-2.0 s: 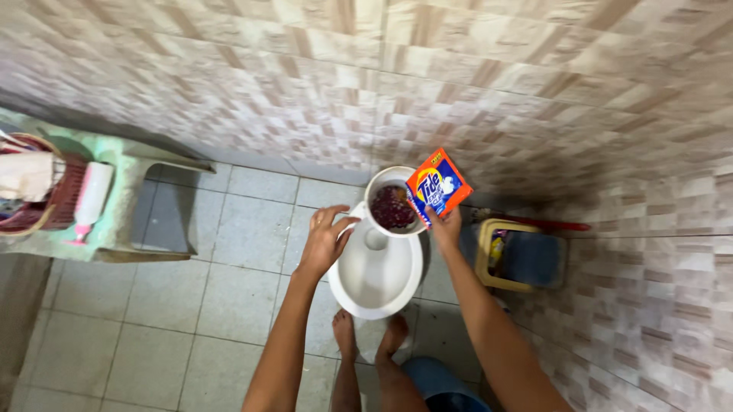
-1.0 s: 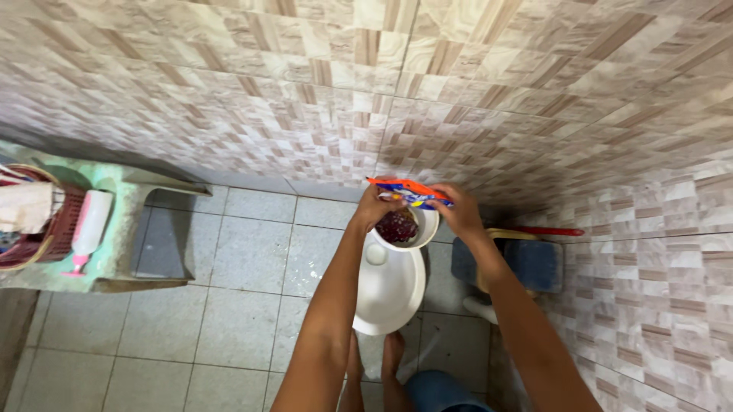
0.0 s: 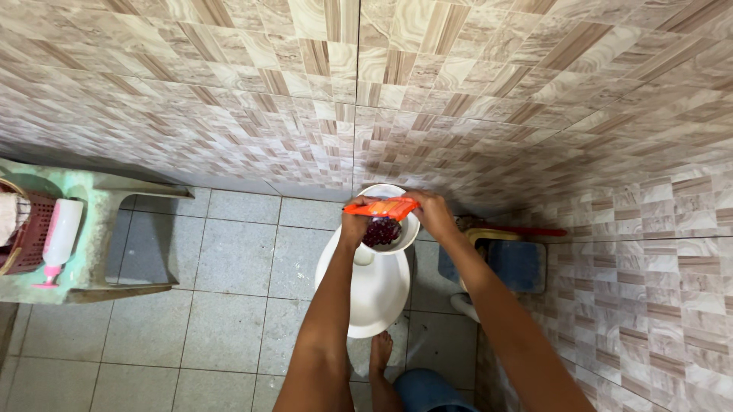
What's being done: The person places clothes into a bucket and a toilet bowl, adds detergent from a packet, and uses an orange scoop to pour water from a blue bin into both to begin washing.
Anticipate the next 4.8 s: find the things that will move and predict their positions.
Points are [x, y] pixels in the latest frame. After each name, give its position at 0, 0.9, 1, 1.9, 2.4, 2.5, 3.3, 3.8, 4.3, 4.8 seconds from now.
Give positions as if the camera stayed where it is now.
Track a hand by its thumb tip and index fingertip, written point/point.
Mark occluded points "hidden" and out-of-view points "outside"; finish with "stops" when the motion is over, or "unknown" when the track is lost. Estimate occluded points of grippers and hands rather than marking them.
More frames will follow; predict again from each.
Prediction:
right hand: [409, 211]/[403, 197] [401, 207]/[402, 190] [401, 208]/[402, 190] [401, 199]/[401, 183] [398, 200]/[399, 185] stops

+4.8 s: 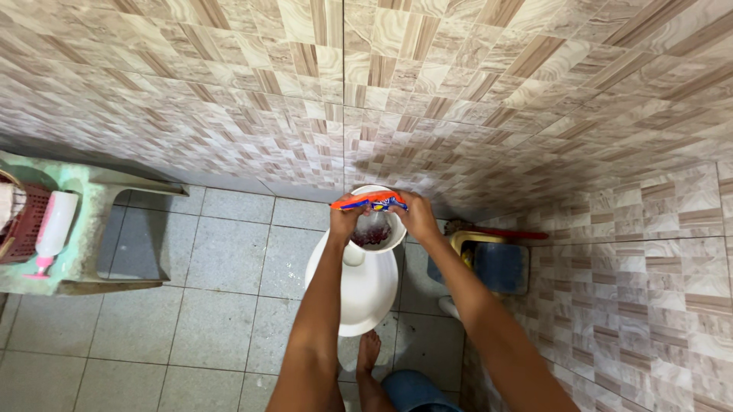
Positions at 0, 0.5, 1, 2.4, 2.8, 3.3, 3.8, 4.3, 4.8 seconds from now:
orange and blue detergent packet: [370, 201] [372, 199] [371, 198] [388, 229] [341, 225] [130, 257] [38, 269] [42, 268] [44, 266]
left hand: [367, 204]/[364, 201] [370, 203]/[369, 199] [369, 202]/[367, 198] [385, 216]/[390, 211] [348, 227]/[350, 221] [151, 250]/[150, 246] [65, 275]/[67, 271] [72, 267]/[72, 265] [93, 261]/[77, 251]
right hand: [390, 208]/[392, 193] [392, 204]/[395, 190] [389, 206]/[393, 192] [408, 236]/[413, 211] [389, 248]/[386, 233] [244, 243]/[237, 233] [189, 252]/[180, 242] stops

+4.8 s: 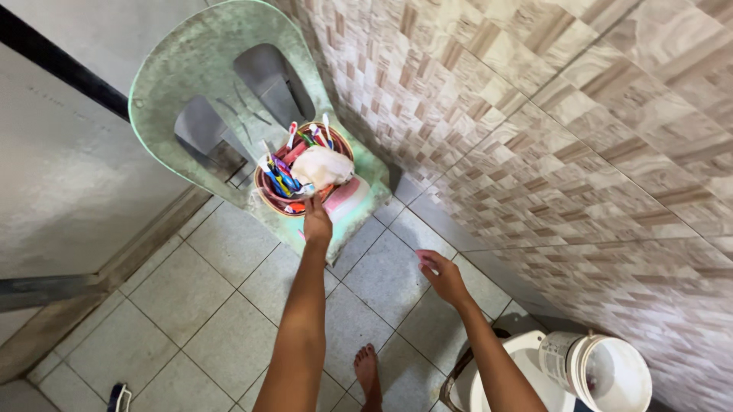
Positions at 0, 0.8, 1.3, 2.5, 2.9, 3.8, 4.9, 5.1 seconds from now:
small white bucket: [601, 371] [601, 371] [610, 373] [361, 287] [306, 263] [301, 238] [273, 263] [272, 265]
green plastic chair: [286, 154] [286, 154] [286, 154] [286, 154] [286, 154] [301, 156] [261, 178] [250, 184]
maroon basket of toiletries: [305, 171] [305, 171] [305, 171] [305, 171] [305, 171] [305, 171] [277, 190] [268, 194]
left hand: [321, 210]/[317, 194] [501, 300]/[511, 288] [522, 344]/[526, 331] [366, 299]/[342, 295] [307, 295]/[284, 282] [297, 274]/[278, 263] [267, 299]/[250, 291] [270, 303]/[253, 294]
right hand: [420, 267]/[418, 253] [533, 324]/[542, 306] [552, 376]/[565, 357] [374, 319]/[368, 315] [334, 299]/[323, 299] [361, 231]/[382, 216] [321, 259]/[320, 246] [319, 262]/[316, 250]

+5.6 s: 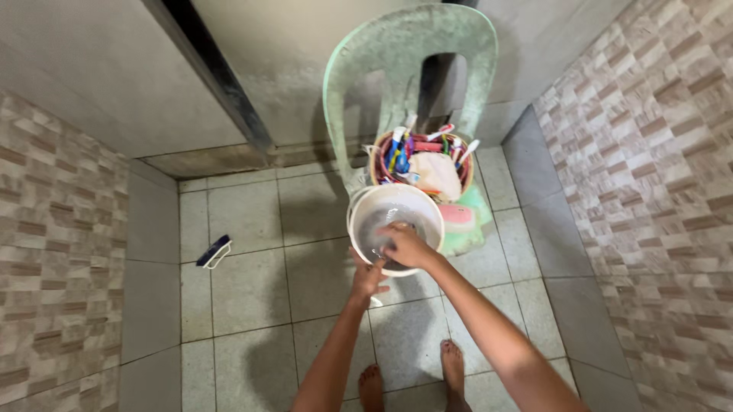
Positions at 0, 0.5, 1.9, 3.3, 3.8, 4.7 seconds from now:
dark red patterned cloth: [411, 236] [366, 242] hidden hidden [386, 259] [392, 253]
pink and white pump bottle: [457, 217] [457, 217] [457, 217] [463, 223] [468, 184] [407, 169]
left hand: [380, 259]/[349, 248] [370, 262]/[348, 245] [372, 246]/[354, 234] [388, 228]/[396, 211] [385, 228]/[389, 211] [374, 241]/[377, 224]
right hand: [387, 247]/[379, 230] [381, 249]/[383, 235] [407, 252]/[399, 242] [431, 224]/[430, 204] [454, 202]/[467, 165] [393, 261]/[383, 231]

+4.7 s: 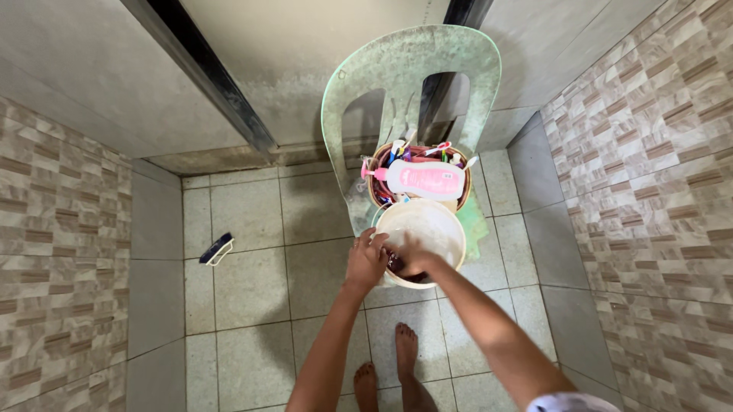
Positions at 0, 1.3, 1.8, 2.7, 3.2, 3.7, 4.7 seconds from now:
dark red patterned cloth: [400, 264] hidden [410, 291] stops
left hand: [382, 252]/[385, 236] [377, 243]/[384, 231] [407, 264]/[419, 251] outside outside outside outside
right hand: [399, 269]/[390, 239] [371, 256]/[369, 242] [428, 259]/[425, 255] outside outside outside outside

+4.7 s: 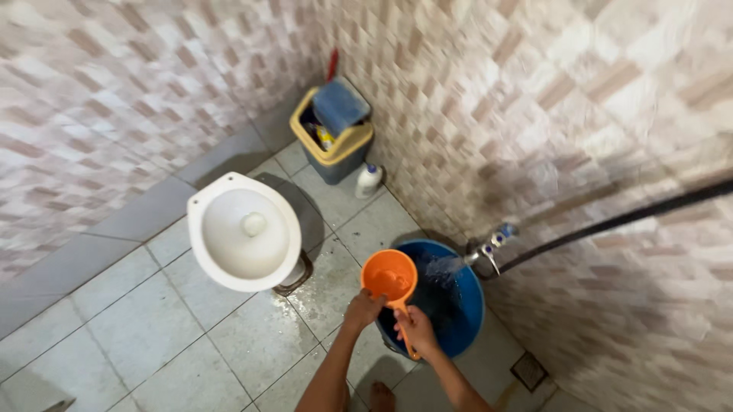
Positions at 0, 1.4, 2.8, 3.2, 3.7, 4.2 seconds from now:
orange water scoop: [388, 278] [299, 198] [399, 302] [374, 300] [174, 331] outside
left hand: [381, 298]/[368, 283] [288, 211]/[261, 186] [312, 332]/[306, 315] [217, 377]/[205, 357] outside outside
right hand: [396, 310]/[396, 315] [339, 174]/[335, 171] [399, 327]/[401, 328] [368, 332]/[369, 332] [171, 388]/[176, 392] outside

